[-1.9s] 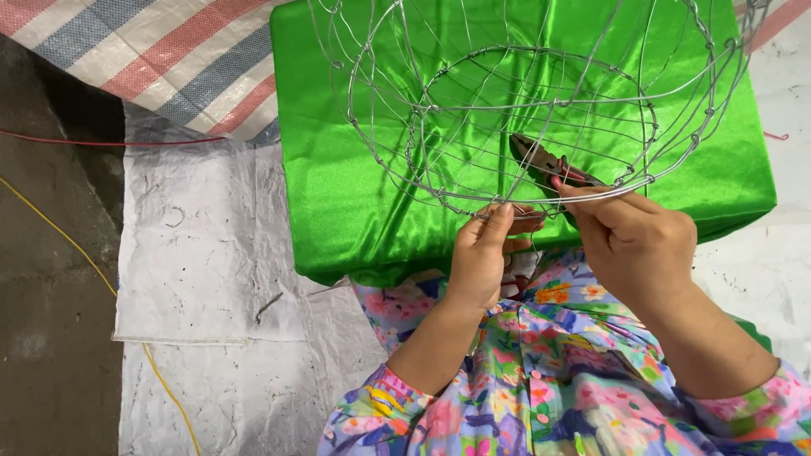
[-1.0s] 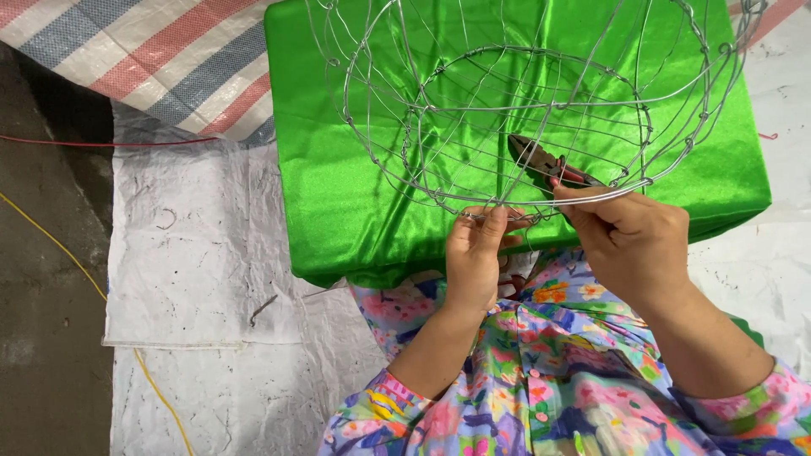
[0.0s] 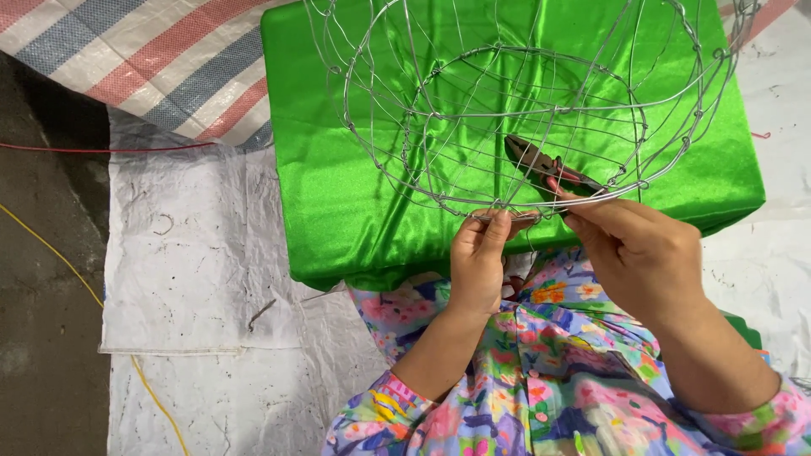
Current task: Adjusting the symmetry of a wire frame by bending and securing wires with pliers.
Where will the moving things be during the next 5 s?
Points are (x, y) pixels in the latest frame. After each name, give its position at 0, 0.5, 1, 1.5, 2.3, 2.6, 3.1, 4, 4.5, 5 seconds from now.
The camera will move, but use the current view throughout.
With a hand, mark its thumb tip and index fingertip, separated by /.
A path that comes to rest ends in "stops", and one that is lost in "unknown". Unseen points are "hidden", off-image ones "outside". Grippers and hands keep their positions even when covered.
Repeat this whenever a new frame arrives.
silver wire basket frame: (523, 104) (527, 104) (525, 106) (539, 113) (537, 114) (540, 113) (538, 111) (524, 115) (515, 120) (513, 120)
left hand: (504, 220)/(506, 217) (504, 210)/(512, 217) (533, 202)/(560, 207) (573, 212)/(583, 214) (559, 200)/(575, 215) (553, 190)/(590, 209) (549, 219)/(577, 197) (488, 242)/(522, 264) (500, 250)/(525, 251) (488, 251)/(515, 254)
right hand: (582, 217)/(575, 203) (530, 219)/(526, 210) (523, 239)/(520, 228) (564, 239)/(553, 243) (571, 241)/(564, 248) (572, 250)/(568, 242) (633, 218)/(665, 214) (559, 226)/(553, 208) (548, 240)/(547, 221) (532, 245)/(537, 236)

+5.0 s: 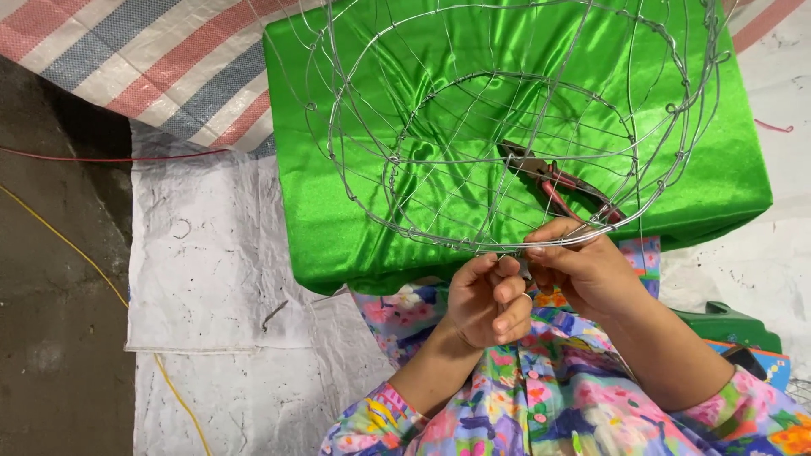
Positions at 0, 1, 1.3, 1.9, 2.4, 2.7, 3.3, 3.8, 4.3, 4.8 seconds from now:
left hand: (488, 257)/(513, 262) (525, 279)/(537, 297) (528, 274)/(532, 304) (512, 276)/(518, 290) (516, 261)/(513, 244) (515, 259)/(515, 250) (523, 255)/(525, 258) (520, 253)/(529, 249) (511, 239)/(526, 252) (513, 234)/(527, 257)
right hand: (532, 251)/(538, 242) (517, 253)/(527, 240) (511, 250)/(523, 242) (521, 252)/(531, 239) (528, 247)/(532, 235) (532, 244)/(533, 233) (527, 243)/(533, 232) (567, 258)/(557, 192) (536, 266)/(530, 257) (538, 252)/(537, 245)

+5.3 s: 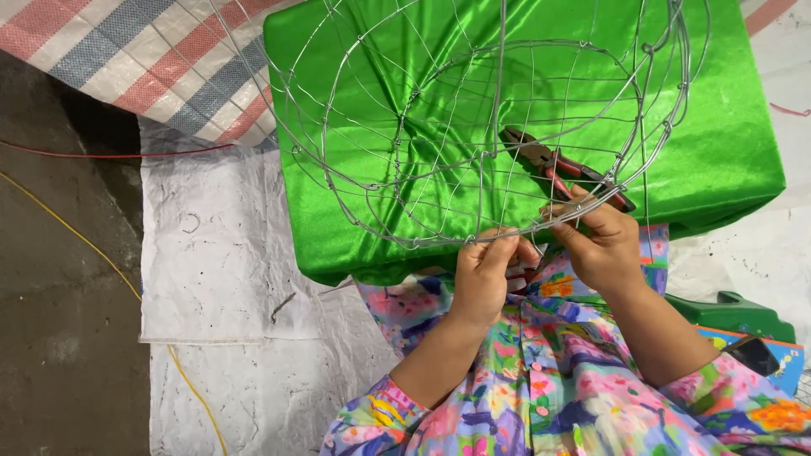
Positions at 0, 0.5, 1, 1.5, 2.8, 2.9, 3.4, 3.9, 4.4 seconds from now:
left hand: (511, 227)/(529, 250) (505, 228)/(524, 237) (510, 237)/(517, 236) (517, 241)/(525, 226) (514, 251)/(517, 217) (513, 249)/(518, 219) (503, 241)/(504, 219) (500, 237)/(500, 216) (501, 226)/(508, 232)
right hand: (547, 222)/(550, 217) (574, 243)/(574, 233) (552, 222)/(547, 211) (568, 232)/(546, 217) (563, 235)/(537, 226) (561, 233)/(533, 225) (553, 232)/(521, 226) (538, 215)/(524, 213) (538, 213)/(525, 210)

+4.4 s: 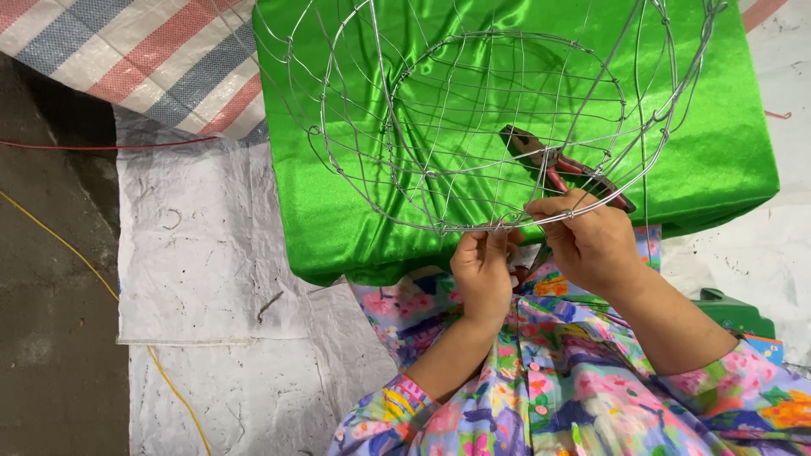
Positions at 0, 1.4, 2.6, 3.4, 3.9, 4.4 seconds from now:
left hand: (502, 226)/(509, 232) (473, 220)/(488, 211) (481, 224)/(499, 223) (525, 234)/(496, 212) (520, 231)/(493, 213) (516, 231)/(491, 213)
right hand: (542, 213)/(529, 210) (522, 220)/(513, 219) (570, 211)/(560, 204) (602, 204)/(599, 193) (592, 204)/(587, 199) (586, 189)/(584, 183)

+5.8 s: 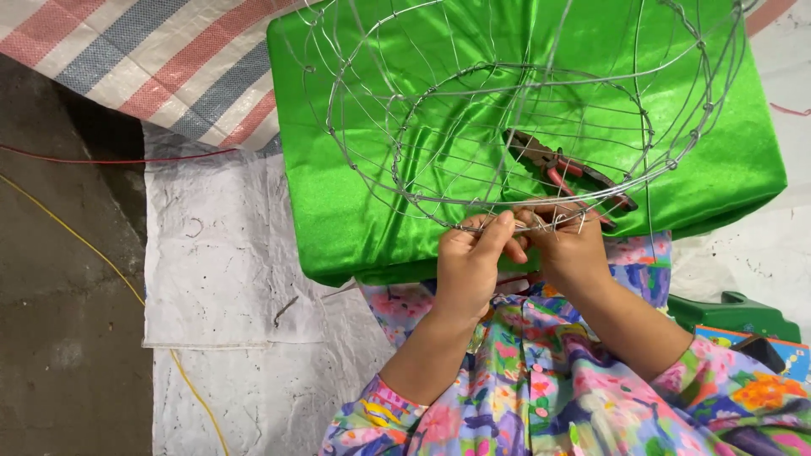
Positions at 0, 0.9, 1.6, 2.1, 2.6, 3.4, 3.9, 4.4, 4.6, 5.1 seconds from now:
silver wire basket frame: (522, 111) (515, 85) (537, 117) (533, 129) (538, 133) (537, 127) (539, 126) (540, 120) (540, 118) (535, 115)
left hand: (511, 215)/(518, 238) (483, 180)/(499, 193) (497, 229)/(509, 239) (501, 236)/(511, 252) (510, 240)/(523, 254) (492, 231)/(506, 242) (497, 229)/(510, 242) (502, 226)/(513, 237) (501, 224)/(508, 220) (515, 225)/(524, 209)
right hand: (511, 214)/(514, 213) (502, 230)/(506, 226) (490, 237)/(489, 205) (496, 222)/(490, 221) (507, 213)/(496, 209) (508, 229)/(504, 218) (525, 218)/(516, 189) (548, 201)/(516, 186) (554, 194)/(515, 188) (597, 252)/(586, 254)

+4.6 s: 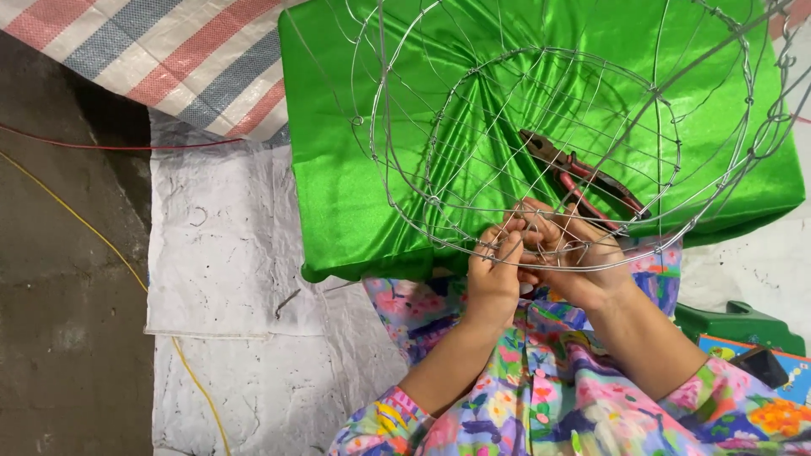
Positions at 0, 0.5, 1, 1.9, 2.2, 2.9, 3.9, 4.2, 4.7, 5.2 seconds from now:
silver wire basket frame: (558, 124) (553, 121) (562, 125) (566, 114) (560, 109) (554, 109) (558, 98) stops
left hand: (511, 233)/(519, 229) (527, 236)/(537, 219) (536, 234)/(540, 237) (513, 218)/(521, 231) (504, 205)/(526, 214) (512, 207)/(526, 209) (540, 208)/(528, 205) (538, 203)/(529, 198) stops
right hand: (569, 206)/(528, 197) (610, 265)/(598, 267) (537, 261)/(537, 193) (523, 243)/(526, 221) (549, 280)/(535, 280) (575, 309)/(553, 298) (577, 276)/(576, 266) (580, 267)/(575, 268) (579, 279)/(559, 271) (580, 262)/(566, 257)

